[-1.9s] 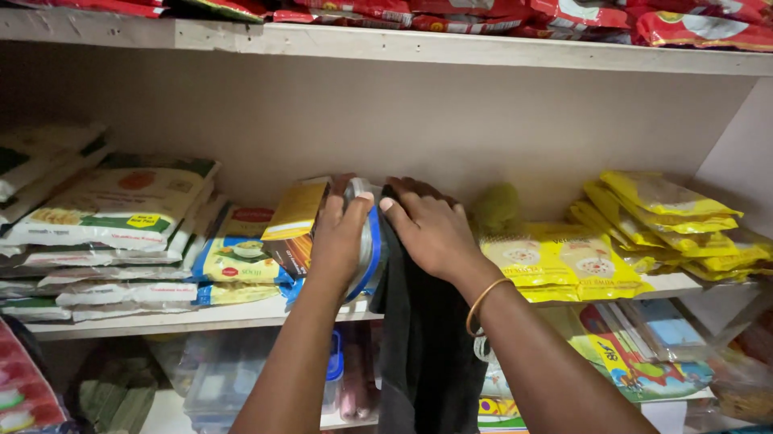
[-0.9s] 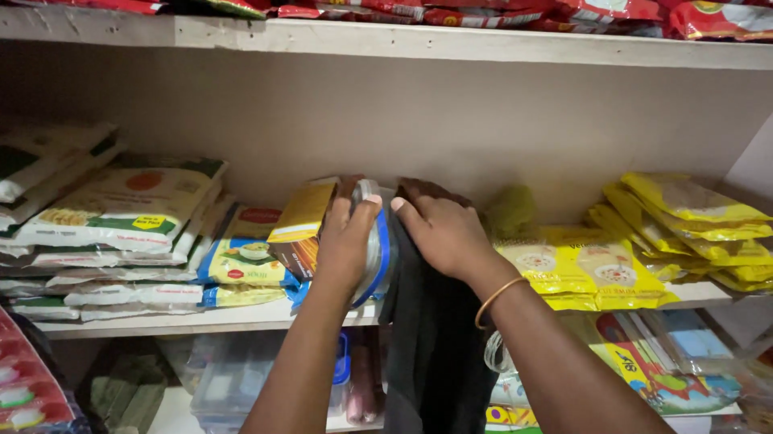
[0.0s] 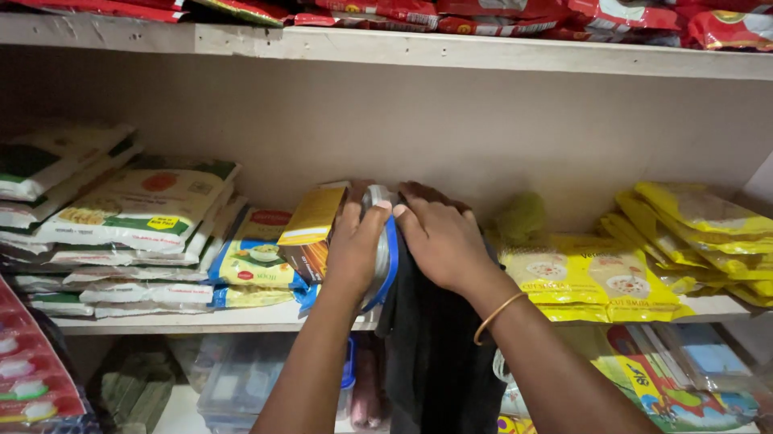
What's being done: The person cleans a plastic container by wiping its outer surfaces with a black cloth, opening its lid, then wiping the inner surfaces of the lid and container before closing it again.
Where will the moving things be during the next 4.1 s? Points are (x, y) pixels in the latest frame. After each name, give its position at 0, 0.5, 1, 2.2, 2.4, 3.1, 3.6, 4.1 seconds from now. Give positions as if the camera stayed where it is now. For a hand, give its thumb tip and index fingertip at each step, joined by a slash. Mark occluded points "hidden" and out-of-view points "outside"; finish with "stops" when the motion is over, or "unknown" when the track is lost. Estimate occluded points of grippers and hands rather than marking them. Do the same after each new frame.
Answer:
clear plastic container with blue handle: (384, 253) (387, 251) (387, 253) (387, 255) (383, 251) (397, 244) (394, 239) (413, 248)
black cloth: (437, 328) (438, 326) (440, 334) (444, 330) (440, 314) (417, 313) (403, 325) (429, 329)
left hand: (383, 205)/(368, 180) (385, 208)/(372, 183) (386, 210)/(373, 182) (385, 215)/(377, 201) (381, 216)/(379, 219) (389, 209)/(377, 185) (386, 208)/(379, 211) (384, 208)/(371, 187)
right hand: (402, 211)/(406, 200) (403, 211)/(408, 189) (404, 211)/(408, 190) (417, 238)/(422, 205) (415, 217)/(422, 207) (413, 284)/(426, 234) (393, 287)/(416, 228) (436, 293)/(461, 231)

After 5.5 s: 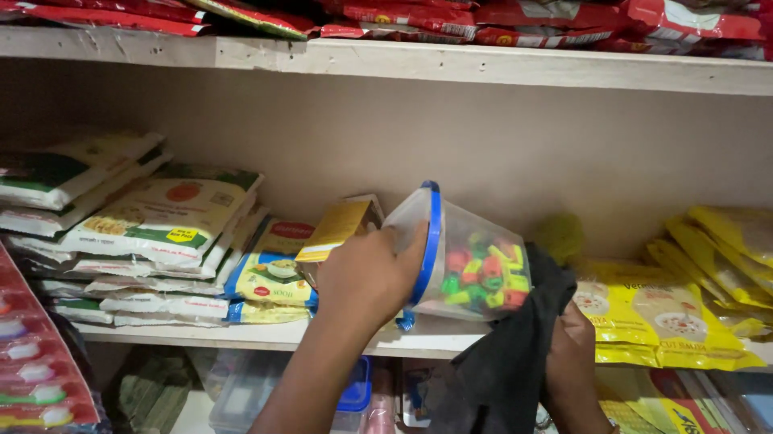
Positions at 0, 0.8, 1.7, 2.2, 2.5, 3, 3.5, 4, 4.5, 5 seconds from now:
clear plastic container with blue handle: (459, 263) (444, 267) (391, 257) (387, 257) (394, 259) (392, 263) (397, 262) (422, 263) (396, 262) (417, 263)
black cloth: (507, 356) (487, 358) (447, 331) (435, 338) (418, 346) (452, 337) (438, 341) (478, 333) (423, 335) (469, 330)
left hand: (427, 227)/(393, 249) (404, 226)/(394, 181) (392, 225)/(389, 185) (389, 226)/(383, 182) (394, 228)/(389, 181) (397, 230)/(394, 185) stops
right hand: (539, 301)/(526, 291) (523, 297)/(510, 297) (410, 186)/(424, 191) (406, 218)/(415, 223) (416, 290)/(420, 250) (419, 212)/(418, 201) (420, 239)/(430, 234) (476, 251)/(490, 264) (418, 264)/(423, 226) (465, 252)/(477, 268)

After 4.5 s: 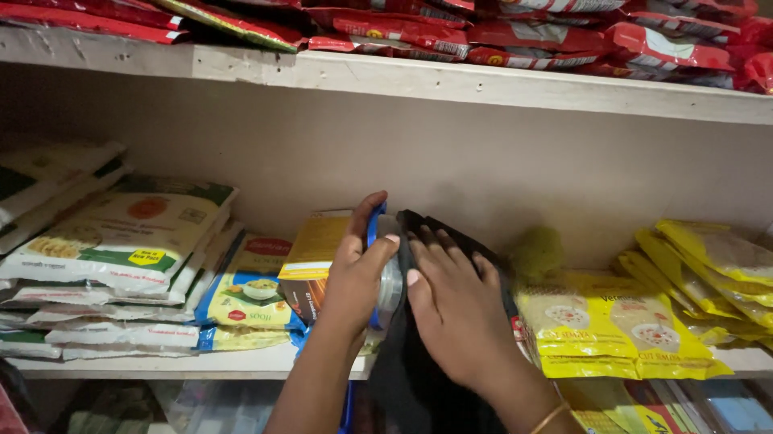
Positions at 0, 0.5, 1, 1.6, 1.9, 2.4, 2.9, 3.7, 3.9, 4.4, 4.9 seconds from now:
clear plastic container with blue handle: (391, 277) (413, 277) (389, 279) (405, 278) (411, 276) (388, 278) (406, 282) (400, 287) (412, 290) (394, 286) (388, 284)
black cloth: (423, 356) (465, 344) (424, 342) (466, 340) (446, 346) (438, 363) (459, 360) (461, 374) (465, 369) (429, 390) (442, 367)
right hand: (416, 279)/(419, 238) (460, 263)/(471, 279) (423, 295)/(427, 248) (456, 252)/(464, 269) (472, 290)/(483, 259) (414, 259)/(416, 245) (463, 266)/(480, 281) (441, 257)/(449, 260) (476, 259)/(479, 261) (419, 288)/(435, 248) (407, 233)/(417, 225)

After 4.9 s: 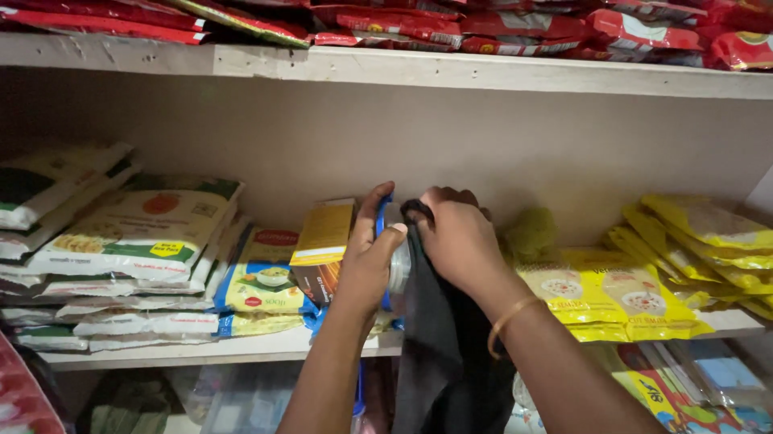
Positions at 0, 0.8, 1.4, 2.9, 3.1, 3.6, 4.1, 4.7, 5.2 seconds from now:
clear plastic container with blue handle: (399, 259) (409, 261) (430, 259) (412, 255) (405, 259) (410, 260) (408, 259) (410, 260) (415, 254)
black cloth: (449, 332) (465, 325) (472, 331) (444, 334) (459, 333) (461, 326) stops
right hand: (412, 215)/(421, 208) (439, 213)/(444, 211) (482, 252)/(492, 236) (447, 258)/(447, 232) (422, 221)/(422, 220) (424, 207)/(418, 204) (422, 205)/(424, 210) (430, 214)/(433, 207) (453, 208)/(463, 212)

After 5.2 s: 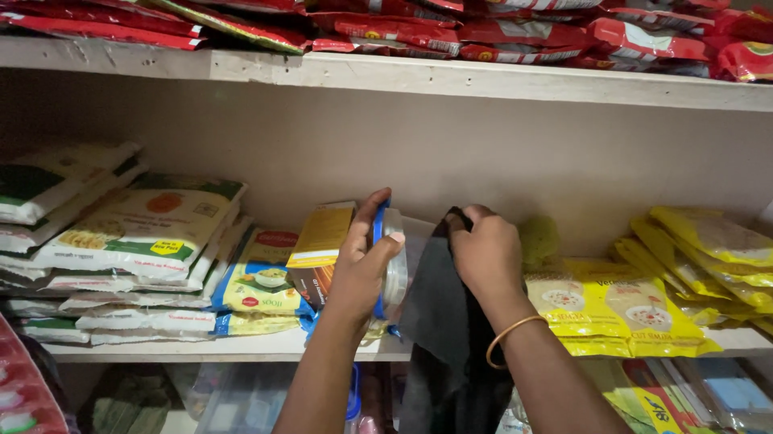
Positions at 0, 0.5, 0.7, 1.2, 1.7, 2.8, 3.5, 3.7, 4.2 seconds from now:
black cloth: (453, 332) (454, 336) (449, 331) (452, 334) (445, 332) (441, 341) stops
right hand: (447, 217)/(458, 221) (421, 244)/(425, 225) (433, 228)/(438, 218) (422, 247)/(424, 228) (445, 223)/(452, 212) (442, 227)/(450, 219) (433, 228)/(437, 217) stops

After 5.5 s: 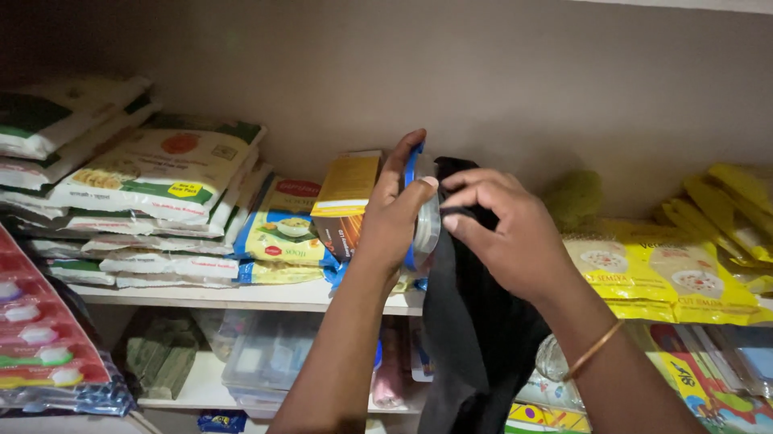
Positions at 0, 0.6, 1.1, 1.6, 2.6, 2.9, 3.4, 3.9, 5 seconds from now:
clear plastic container with blue handle: (428, 217) (429, 216) (431, 219) (435, 217) (437, 218) (441, 220) (445, 212) (443, 183) (434, 185)
black cloth: (477, 307) (468, 299) (478, 302) (477, 297) (486, 303) (486, 287) (480, 276) (490, 267) (474, 279)
left hand: (428, 185)/(424, 134) (430, 186)/(425, 135) (433, 188)/(427, 137) (439, 187)/(429, 135) (441, 181)/(432, 133) (446, 189)/(441, 149) (448, 189)/(436, 140) (445, 190)/(436, 156) (437, 199)/(426, 158)
right hand: (452, 225)/(449, 206) (445, 169)/(453, 165) (448, 177)/(449, 166) (458, 171)/(466, 164) (460, 179)/(462, 163) (463, 183)/(469, 170) (466, 176)/(470, 164) (462, 195)/(459, 164) (450, 185)/(447, 159)

